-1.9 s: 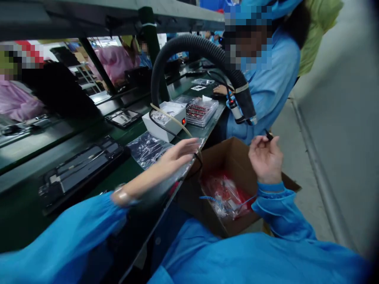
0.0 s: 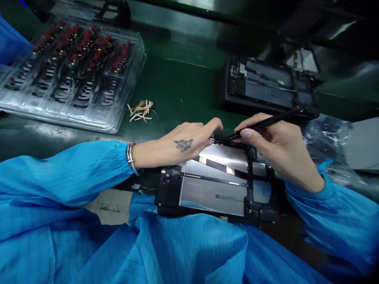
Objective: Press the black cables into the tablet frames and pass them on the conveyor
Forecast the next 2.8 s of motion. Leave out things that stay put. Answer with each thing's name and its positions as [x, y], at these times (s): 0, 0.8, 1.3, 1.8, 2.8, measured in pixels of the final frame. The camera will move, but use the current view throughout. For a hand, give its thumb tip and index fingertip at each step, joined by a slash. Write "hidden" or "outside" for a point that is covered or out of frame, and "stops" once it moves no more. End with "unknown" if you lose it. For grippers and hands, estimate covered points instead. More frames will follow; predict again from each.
black tweezers: [264, 124] hidden hidden hidden [241, 134]
black tablet frame: [218, 180] [231, 190] stops
black flex cable: hidden hidden hidden [168, 36] [221, 140]
left hand: [212, 141]/[219, 132] [150, 66]/[158, 67] [98, 48]/[105, 47] [149, 48]/[161, 57] [219, 140]/[207, 138]

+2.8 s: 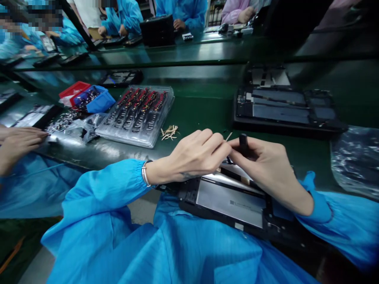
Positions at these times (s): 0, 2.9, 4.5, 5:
black tweezers: [243, 145] hidden hidden [261, 140]
black tablet frame: [269, 77] [269, 77] hidden [203, 75]
black flex cable: [227, 150] hidden hidden [228, 164]
left hand: [224, 149]/[218, 149] [176, 179]/[186, 175] [165, 198]/[169, 193] [192, 72]/[190, 69]

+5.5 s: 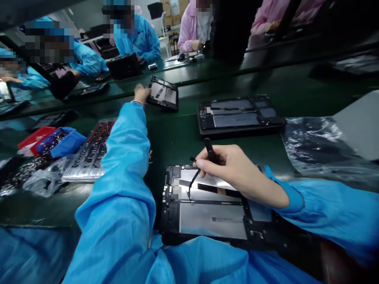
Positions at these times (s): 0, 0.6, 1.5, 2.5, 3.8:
black tweezers: [210, 151] [211, 154] [219, 146] [244, 168] [240, 168]
black tablet frame: [194, 103] [235, 108] [232, 112] stops
black flex cable: [194, 177] [195, 180] [195, 158] [217, 173] [223, 172]
right hand: [195, 162]/[198, 169] [196, 165]/[199, 170] [199, 150]/[198, 152] [231, 170]/[242, 177] [232, 171]/[243, 177]

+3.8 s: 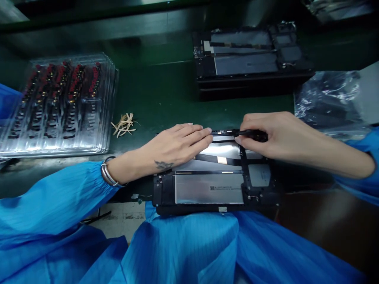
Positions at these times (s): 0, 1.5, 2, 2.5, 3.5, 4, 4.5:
black tweezers: [246, 134] [261, 256] [250, 207] outside [322, 190] [276, 195] [225, 203]
black tablet frame: [214, 172] [215, 179] [226, 165] hidden hidden [223, 167] [213, 172]
black flex cable: [225, 139] [222, 146] [234, 120] hidden hidden hidden [217, 146]
left hand: [199, 145]/[211, 138] [217, 127]/[212, 136] [224, 112]/[227, 109] unknown
right hand: [236, 138]/[246, 144] [259, 260]/[198, 211] [226, 206]/[209, 220] [356, 118]/outside unknown

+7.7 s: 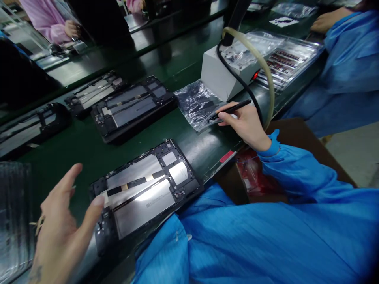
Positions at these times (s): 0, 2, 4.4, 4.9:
black tablet frame: [145, 189] [141, 199] [111, 236] [111, 236]

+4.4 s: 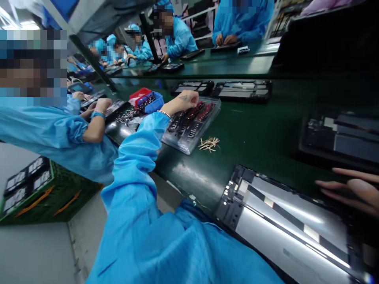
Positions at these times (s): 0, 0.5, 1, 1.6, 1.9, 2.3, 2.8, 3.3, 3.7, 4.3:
black tweezers: hidden hidden [297, 178] [294, 167] [287, 167] [284, 167] [281, 171] [285, 166] [284, 167] [323, 161]
black flex cable: hidden hidden [240, 122] [267, 172] [267, 165] [269, 167] [259, 165] [266, 165] [265, 162] [300, 155]
tan adhesive backing strip: hidden hidden hidden [267, 153] [268, 155] [270, 157] [248, 155] [214, 140] [213, 142] hidden
left hand: [192, 105]/[195, 105] [190, 115]/[190, 113] [227, 124]/[231, 128] [265, 169]/[262, 165] [260, 165]/[254, 167] [266, 171]/[251, 171] [235, 150]/[232, 154] [207, 134]/[208, 137] [205, 136]/[209, 135] [294, 161]/[276, 167]

